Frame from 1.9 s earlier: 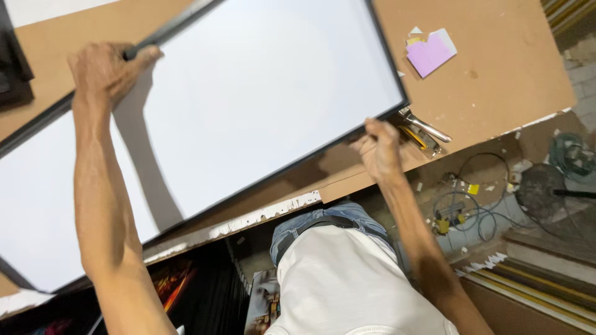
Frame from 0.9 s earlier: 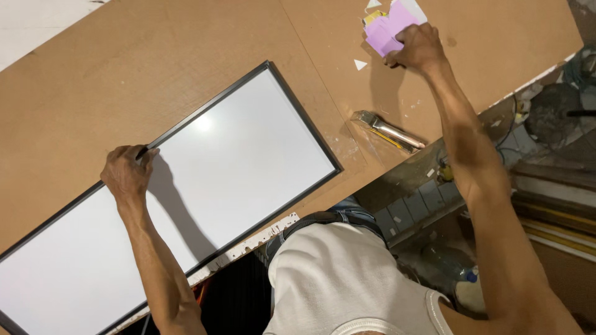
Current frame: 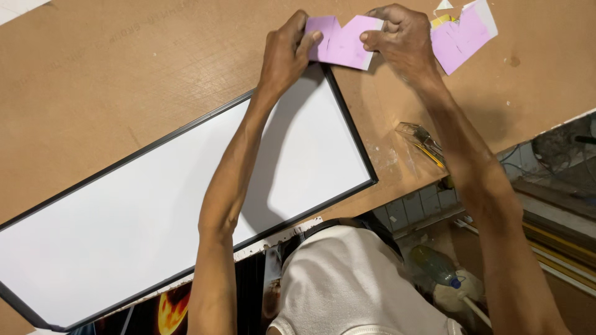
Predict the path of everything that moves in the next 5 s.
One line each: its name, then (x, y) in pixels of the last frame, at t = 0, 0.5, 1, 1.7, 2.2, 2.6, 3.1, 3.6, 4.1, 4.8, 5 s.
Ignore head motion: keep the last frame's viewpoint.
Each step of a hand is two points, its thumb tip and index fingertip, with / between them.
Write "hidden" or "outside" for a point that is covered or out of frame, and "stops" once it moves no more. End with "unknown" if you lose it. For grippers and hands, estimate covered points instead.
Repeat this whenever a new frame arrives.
pink and white card corner protector: (342, 43) (326, 56) (323, 56) (329, 60) (323, 60) (321, 60) (321, 62) (321, 59) (326, 60) (327, 64) (328, 65)
metal staple gun with yellow trim: (422, 144) (422, 144) (422, 144) (422, 144) (422, 144) (422, 144) (422, 144) (422, 144) (411, 82) (367, 47) (363, 44)
left hand: (321, 31)/(307, 37) (309, 48)/(303, 48) (302, 61)/(303, 55) (313, 74)/(309, 61) (317, 71)/(314, 60) (318, 63)/(317, 49) (351, 81)/(318, 55) (337, 75)/(317, 56) (343, 77)/(324, 61) (342, 84)/(328, 65) (345, 82)/(328, 66)
right hand: (359, 36)/(362, 17) (335, 61)/(337, 47) (327, 63)/(327, 59) (329, 66)/(331, 74) (328, 70)/(331, 70) (327, 71)/(324, 51) (327, 67)/(325, 63) (406, 131)/(415, 97) (434, 102)/(418, 82) (391, 45)/(381, 35) (382, 41)/(386, 31)

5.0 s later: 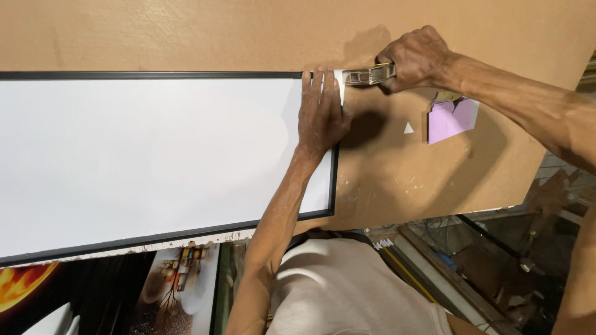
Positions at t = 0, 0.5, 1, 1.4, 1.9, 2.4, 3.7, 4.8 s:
pink and white card corner protector: hidden hidden (453, 113) (455, 110) (412, 197) (348, 221) (321, 192) (320, 194)
metal staple gun with yellow trim: (372, 74) (413, 121) stops
left hand: (341, 101)/(334, 78) (341, 93)/(334, 72) (318, 179)/(320, 175) (327, 195)/(329, 192) (397, 212)/(397, 202) (354, 255)/(337, 233) (305, 212)/(305, 207) (302, 213)/(303, 208)
right hand: (389, 81)/(396, 74) (419, 100)/(428, 85) (418, 132)/(444, 124) (451, 120)/(449, 126) (442, 188)/(433, 183) (362, 203)/(358, 197) (335, 178)/(334, 170) (334, 180)/(332, 171)

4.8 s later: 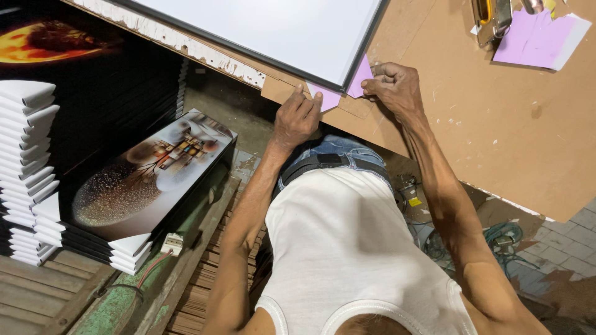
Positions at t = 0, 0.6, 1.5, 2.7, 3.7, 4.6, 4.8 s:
metal staple gun with yellow trim: (492, 19) (492, 19) (492, 19) (492, 19) (492, 19) (476, 35) (423, 84)
left hand: (315, 103)/(319, 92) (320, 107)/(323, 96) (323, 107)/(323, 100) (332, 90)/(332, 89) (323, 101)/(334, 102) (324, 97)/(333, 104) (326, 101)/(339, 107)
right hand: (364, 83)/(366, 75) (366, 94)/(364, 73) (368, 90)/(366, 75) (347, 78)/(353, 75) (358, 98)/(362, 92) (459, 60)/(483, 37) (415, 132)/(434, 106)

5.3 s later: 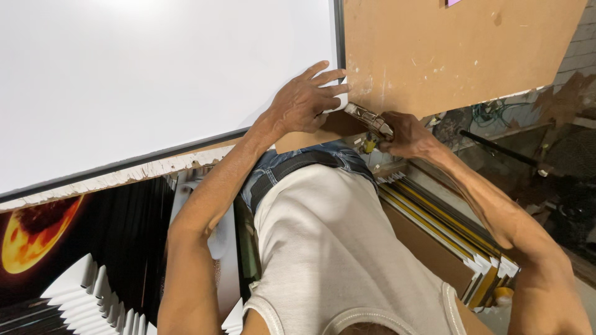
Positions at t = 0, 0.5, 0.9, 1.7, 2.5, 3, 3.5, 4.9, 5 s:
long black-framed picture with yellow moon print: (158, 79) (158, 79) (158, 79) (158, 79) (177, 5) outside (216, 76) (161, 218) (171, 232)
pink and white card corner protector: (342, 100) (341, 97) (341, 100) (338, 86) (353, 83) (353, 83) (353, 83) hidden hidden
metal staple gun with yellow trim: (371, 125) (368, 120) (368, 116) (429, 56) stops
left hand: (321, 113)/(332, 110) (324, 114)/(335, 109) (327, 109)/(335, 108) (328, 98)/(325, 90) (309, 94)/(274, 85) (212, 163)/(196, 116) (261, 178)/(269, 155) (284, 242)/(284, 235) (283, 244)/(284, 237)
right hand: (382, 146)/(377, 119) (378, 142)/(375, 121) (368, 128)/(373, 116) (395, 29)/(406, 1) outside unknown

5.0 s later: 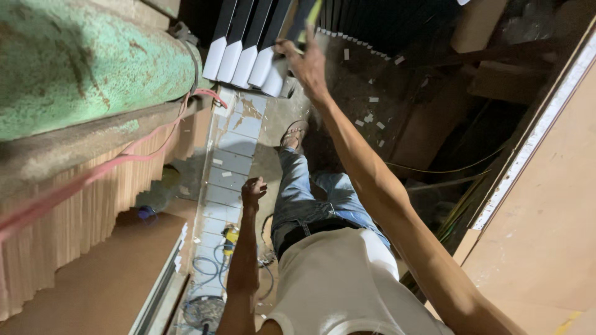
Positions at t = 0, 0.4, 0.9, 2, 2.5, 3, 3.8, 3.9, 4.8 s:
long black-framed picture with yellow moon print: (300, 28) (310, 48) stops
left hand: (265, 165)/(264, 165) (294, 148)/(293, 149) (477, 184)/(477, 179) (584, 119)/(588, 108) (553, 125)/(557, 115) outside outside outside outside
right hand: (281, 38)/(305, 9) (351, 125)/(349, 120) (530, 307)/(529, 299) outside outside outside outside outside outside

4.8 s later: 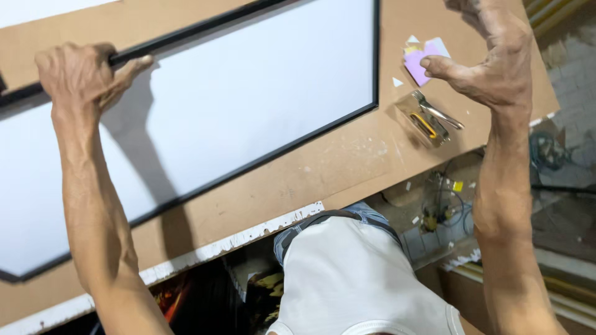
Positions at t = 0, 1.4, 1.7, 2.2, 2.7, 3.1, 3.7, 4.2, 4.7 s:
long black-framed picture with blue seascape print: (186, 130) (223, 172) stops
pink and white card corner protector: (426, 61) (425, 75) (415, 68) (353, 58) (337, 71) (342, 98) (337, 103) stops
left hand: (153, 70)/(108, 71) (341, 132)/(331, 137) (353, 125)/(348, 118) (337, 52)/(335, 62) (321, 62)/(319, 63) (324, 91)/(325, 87) (330, 89)/(327, 88) (331, 96)/(328, 93) (331, 107)/(334, 94)
right hand: (428, 66)/(453, 11) (420, 86)/(425, 86) (408, 78)/(410, 78) (372, 42)/(381, 21) (348, 73)/(353, 72) (353, 106)/(356, 106) (348, 109)/(351, 110) (348, 111)/(346, 113) (347, 110)/(347, 100)

